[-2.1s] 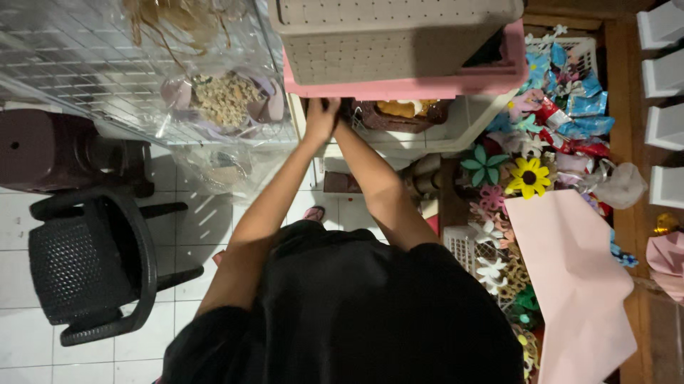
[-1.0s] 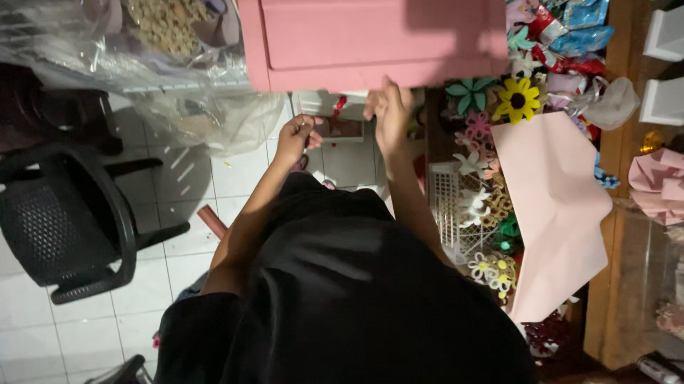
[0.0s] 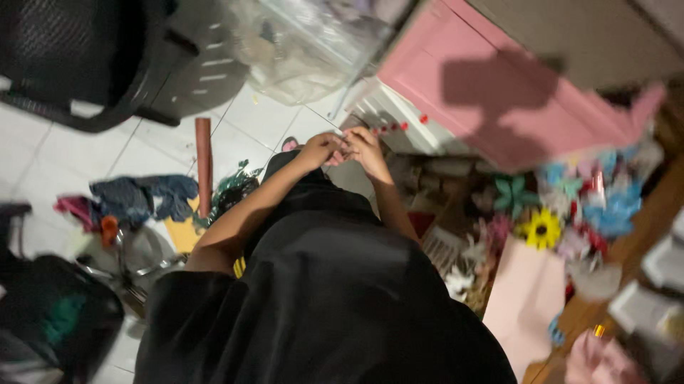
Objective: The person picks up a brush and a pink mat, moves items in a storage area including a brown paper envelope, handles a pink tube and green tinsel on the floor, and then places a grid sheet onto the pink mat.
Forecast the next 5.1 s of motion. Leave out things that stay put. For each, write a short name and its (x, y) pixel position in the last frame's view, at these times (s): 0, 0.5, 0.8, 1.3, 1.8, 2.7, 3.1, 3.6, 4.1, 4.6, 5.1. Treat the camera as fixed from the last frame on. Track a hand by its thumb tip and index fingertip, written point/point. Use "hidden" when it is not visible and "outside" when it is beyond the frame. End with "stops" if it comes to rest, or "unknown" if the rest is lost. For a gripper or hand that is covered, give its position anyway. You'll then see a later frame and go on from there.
left hand: (337, 143)/(342, 149) (258, 115)/(262, 114) (218, 135)/(220, 135) (246, 167)/(248, 165) (269, 189)/(271, 187) (233, 200)/(236, 198) (237, 207)/(238, 205) (229, 198)/(230, 192) (225, 194)/(228, 190) (189, 201)/(194, 201) (189, 208)/(191, 209)
right hand: (354, 136)/(348, 133) (248, 95)/(247, 96) (200, 127)/(203, 128) (220, 167)/(224, 161) (264, 194)/(265, 193) (230, 206)/(231, 204) (229, 211)/(228, 202) (197, 187)/(198, 183) (193, 190)/(193, 185) (184, 200)/(170, 199) (200, 200)/(193, 197)

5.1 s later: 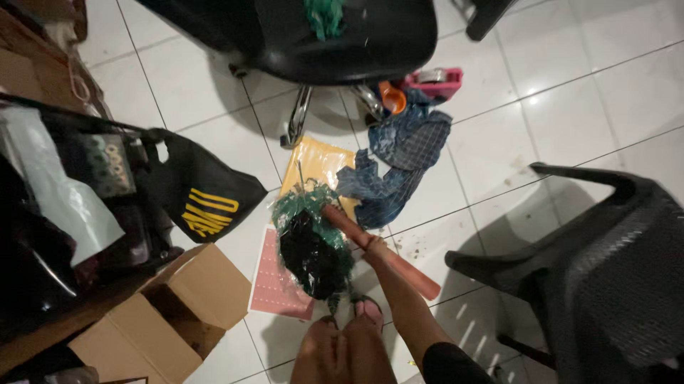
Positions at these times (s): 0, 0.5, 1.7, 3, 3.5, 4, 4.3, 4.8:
reddish-pink paper tube: (379, 252) (358, 244) hidden hidden hidden hidden hidden hidden
left hand: (341, 336)/(337, 330) (348, 354)/(333, 341) unknown
right hand: (345, 237)/(355, 228) (364, 271)/(374, 258) unknown

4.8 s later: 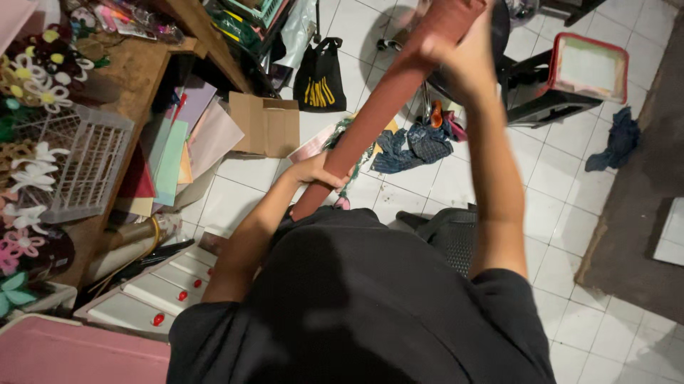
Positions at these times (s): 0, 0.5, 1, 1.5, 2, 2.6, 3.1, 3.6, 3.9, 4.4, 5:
reddish-pink paper tube: (383, 105) (417, 132) (425, 171) (258, 86) (292, 87) (288, 99) (337, 116) (354, 130) (363, 133) (361, 135) (353, 127)
clear bag of green foliage: (353, 160) (353, 160) (353, 160) (353, 160) (353, 160) (353, 160) (353, 160) (353, 160) (353, 160) (366, 157) (354, 135)
pink grid sheet: (310, 146) (310, 146) (310, 146) (310, 146) (310, 146) (310, 146) (310, 146) (310, 146) (325, 160) (333, 174) (334, 185)
yellow-brown paper envelope: (378, 119) (378, 119) (378, 119) (378, 119) (378, 119) (378, 119) (378, 119) (378, 119) (378, 119) (385, 119) (369, 84)
black plastic bag: hidden (344, 153) (344, 153) (344, 153) (344, 153) (344, 153) (344, 153) (344, 153) (344, 153) (365, 165) (389, 158)
left hand: (343, 188)/(351, 174) (370, 201)/(374, 184) (368, 194)/(362, 181) (282, 142)/(273, 138) (318, 149)/(312, 146) (333, 150)/(326, 148) (340, 147)/(336, 143) (325, 127)/(319, 124) (335, 138)/(330, 133) (347, 149)/(341, 142) (346, 141)/(341, 137)
right hand: (425, 46)/(439, 4) (429, 117)/(433, 102) (425, 154)/(434, 153) (400, 165)/(404, 163) (334, 202)/(337, 201) (372, 167)/(373, 166) (330, 153)/(330, 143) (347, 158)/(349, 150) (349, 159)/(352, 154) (349, 162)/(352, 157) (353, 157)/(359, 142)

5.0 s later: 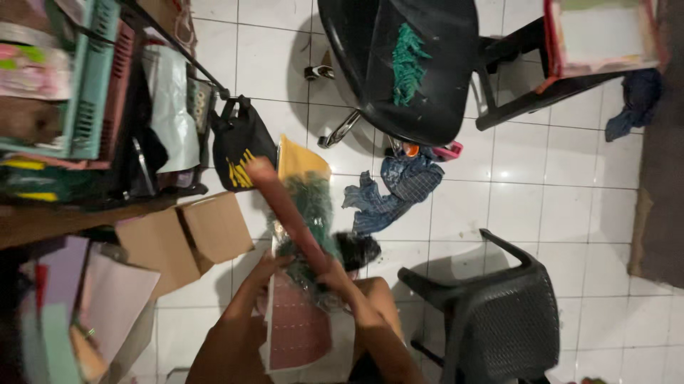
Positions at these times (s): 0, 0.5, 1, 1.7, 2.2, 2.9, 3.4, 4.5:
reddish-pink paper tube: (299, 233) (176, 266) (111, 340) outside hidden hidden outside outside
clear bag of green foliage: (308, 224) (282, 189) (238, 182) outside outside outside outside outside
pink grid sheet: (298, 320) (304, 341) (326, 326) (330, 255) outside outside outside (55, 66)
yellow-brown paper envelope: (301, 165) (306, 118) (348, 116) outside outside outside outside outside
left hand: (295, 257)/(288, 245) (274, 254)/(264, 235) (227, 236)/(221, 211) (136, 124)/(157, 80) outside outside outside outside
right hand: (312, 280)/(314, 250) (303, 296)/(292, 265) (273, 301)/(244, 277) (128, 156)/(69, 114) unknown

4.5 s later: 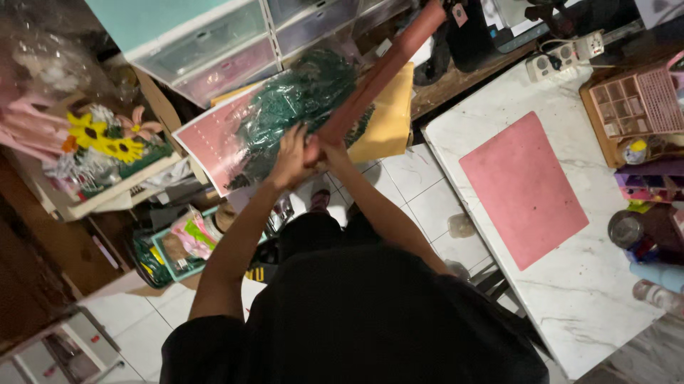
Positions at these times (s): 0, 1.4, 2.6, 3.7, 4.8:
reddish-pink paper tube: (376, 81) (417, 244) (325, 178) hidden hidden
clear bag of green foliage: (299, 112) (310, 142) stops
green foliage sprig: (360, 338) (360, 338) (360, 338) (360, 338) (357, 357)
black swivel chair: (365, 358) (365, 358) (365, 358) (377, 366) (361, 361)
left hand: (321, 167)/(305, 125) (385, 257)/(370, 251) (388, 297)/(381, 292) (428, 364)/(422, 366) (457, 343)/(453, 341)
right hand: (314, 138)/(317, 131) (479, 230)/(474, 218) (329, 168)/(324, 160) (370, 370)/(362, 371) outside/(370, 374)

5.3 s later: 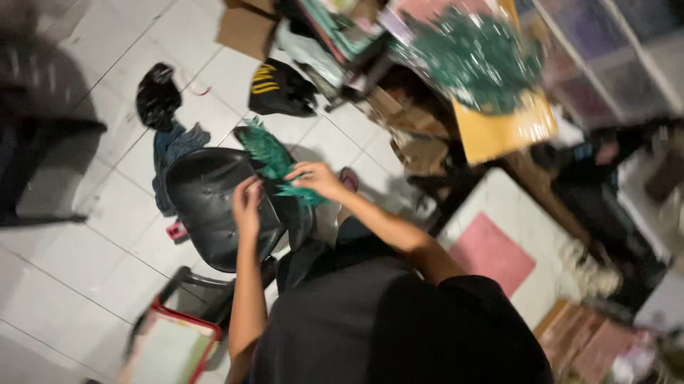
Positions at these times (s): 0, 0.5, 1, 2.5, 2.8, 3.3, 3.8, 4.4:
clear bag of green foliage: (470, 59) (470, 59) (470, 59) (506, 30) (524, 35) (502, 82) (513, 66) (505, 74)
green foliage sprig: (276, 162) (435, 130) (448, 114) outside (451, 27) (445, 58) (472, 63) hidden
left hand: (257, 189)/(256, 181) (439, 142)/(436, 132) (466, 104)/(461, 106) outside (466, 23)/(465, 23) (461, 75)/(456, 80) (473, 48)/(474, 48) (488, 70)/(495, 67)
right hand: (296, 183)/(290, 176) (431, 154)/(453, 139) (464, 117)/(462, 116) (505, 5)/outside outside (514, 15)/(521, 8) (556, 21)/(566, 19) (503, 8)/(511, 3)

